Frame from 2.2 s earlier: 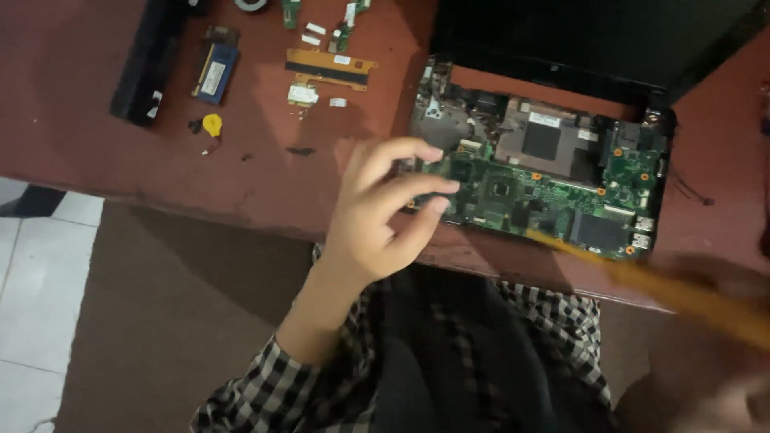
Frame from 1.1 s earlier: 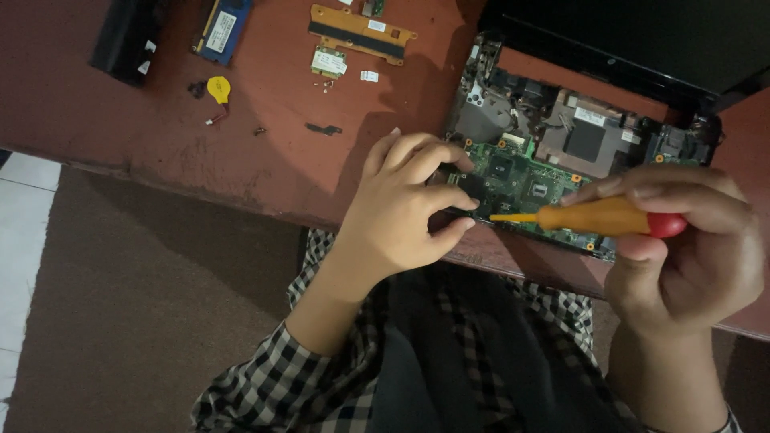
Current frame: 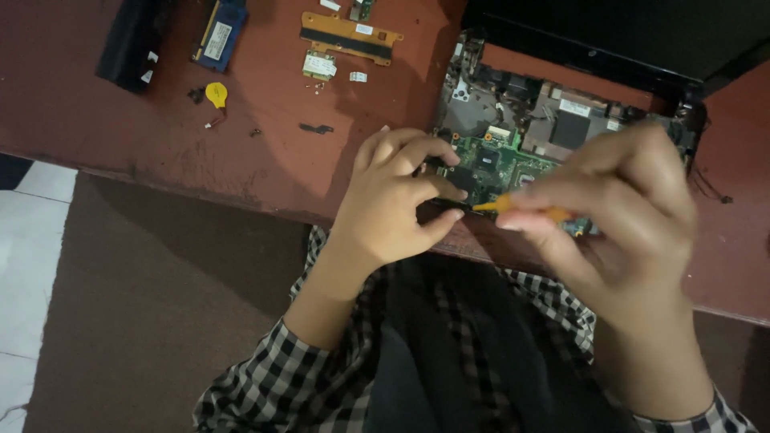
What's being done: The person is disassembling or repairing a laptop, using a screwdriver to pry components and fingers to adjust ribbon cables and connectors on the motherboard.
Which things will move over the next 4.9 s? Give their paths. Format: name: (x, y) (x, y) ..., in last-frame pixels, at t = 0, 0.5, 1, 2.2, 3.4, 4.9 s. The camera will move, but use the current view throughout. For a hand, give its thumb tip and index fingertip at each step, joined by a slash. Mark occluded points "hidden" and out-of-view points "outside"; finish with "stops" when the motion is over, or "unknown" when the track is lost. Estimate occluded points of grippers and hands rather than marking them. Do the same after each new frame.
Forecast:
yellow screwdriver with red cap: (511, 206) (530, 202) (536, 201) (532, 205) (543, 205) (512, 229)
right hand: (505, 215)/(519, 187) (533, 212)/(517, 169) (540, 211)/(519, 161) (561, 212)/(512, 169) (553, 218)/(530, 173) (492, 246)/(494, 213)

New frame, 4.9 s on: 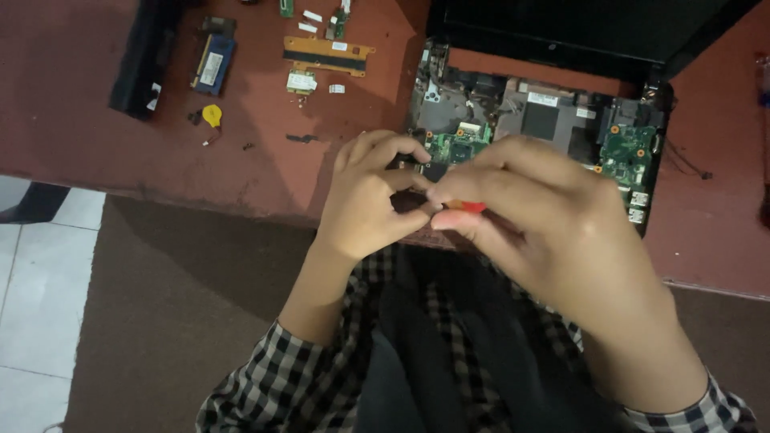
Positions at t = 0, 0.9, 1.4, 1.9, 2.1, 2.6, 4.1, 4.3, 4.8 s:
yellow screwdriver with red cap: (461, 207) outside (746, 180) (716, 200) stops
small black metal bracket: (302, 138) (305, 138) (306, 138) (421, 169) (471, 183) (609, 221) (607, 224) (605, 225) (601, 229)
left hand: (438, 204)/(429, 200) (388, 181)/(390, 130) (290, 143)/(289, 142) (563, 190)/(562, 198) (601, 210)/(593, 214) (585, 216)/(576, 220) (590, 220)/(592, 226) (582, 221)/(592, 223) (568, 225)/(584, 214)
right hand: (437, 221)/(434, 189) outside unknown

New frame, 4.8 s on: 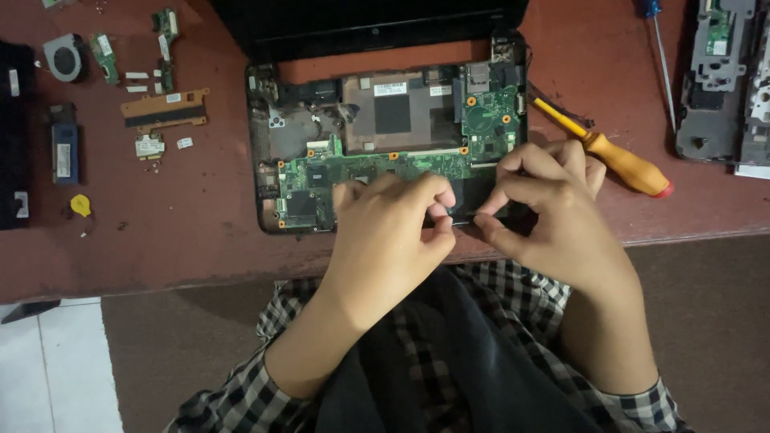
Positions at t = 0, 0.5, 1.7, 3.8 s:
left hand: (435, 222)/(444, 208) (439, 225)/(443, 210) (440, 219)/(439, 201) (176, 199)/(183, 202)

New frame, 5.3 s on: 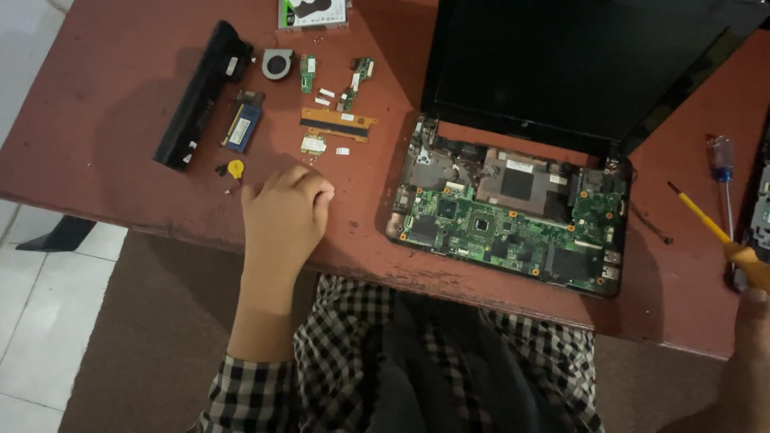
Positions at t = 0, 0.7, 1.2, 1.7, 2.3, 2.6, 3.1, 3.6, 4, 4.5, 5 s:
yellow screwdriver with red cap: hidden hidden (619, 314) (538, 319) (560, 334) (560, 334) (564, 336) (604, 324) (707, 297) (642, 292) (633, 293)
left hand: (327, 197)/(325, 198) (322, 195)/(321, 199) (393, 236)/(389, 233) (429, 251)/(407, 240) (438, 267)/(404, 258) (441, 267)/(410, 265) (450, 269)/(451, 266) (469, 264)/(464, 223) (518, 285)/(523, 267) (513, 276)/(514, 269) (511, 281)/(516, 267)

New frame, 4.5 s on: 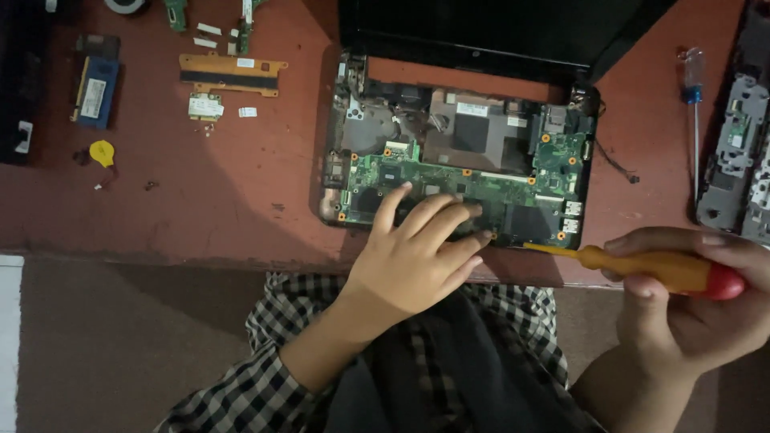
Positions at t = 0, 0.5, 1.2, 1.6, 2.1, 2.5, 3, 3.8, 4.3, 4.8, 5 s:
yellow screwdriver with red cap: (626, 262) (614, 263) (567, 266) (571, 270) (579, 268) (576, 259) (577, 256) (570, 284) (581, 275) stops
right hand: (636, 274)/(701, 236) (625, 274)/(686, 235) (601, 289)/(608, 263) (613, 291)/(601, 241) (622, 281)/(613, 226) (598, 264)/(610, 232) (595, 269)/(625, 238) (634, 296)/(589, 262) (641, 300)/(603, 238) (581, 284)/(596, 251) (619, 289)/(616, 238)

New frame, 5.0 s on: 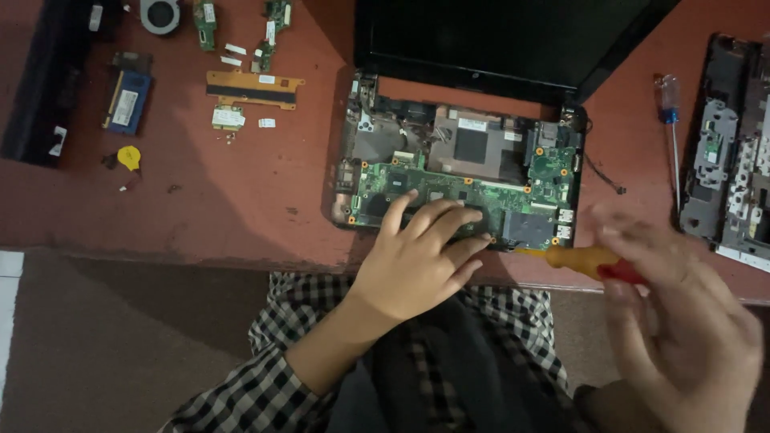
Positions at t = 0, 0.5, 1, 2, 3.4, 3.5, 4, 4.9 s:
yellow screwdriver with red cap: (576, 260) (585, 256) (571, 270) (579, 251) (597, 241) (617, 240) (616, 172) (599, 183)
left hand: (480, 259)/(485, 239) (478, 257)/(484, 238) (479, 256)/(484, 240) (479, 255)/(484, 238) (480, 258)/(480, 243) (479, 257)/(483, 243) (437, 250)/(439, 192) (426, 247)/(393, 157)
right hand: (613, 273)/(608, 228) (622, 264)/(614, 226) (590, 275)/(572, 242) (591, 259)/(601, 243) (635, 239)/(640, 211) (672, 229)/(679, 202) (621, 199)/(633, 211) (589, 195)/(600, 176)

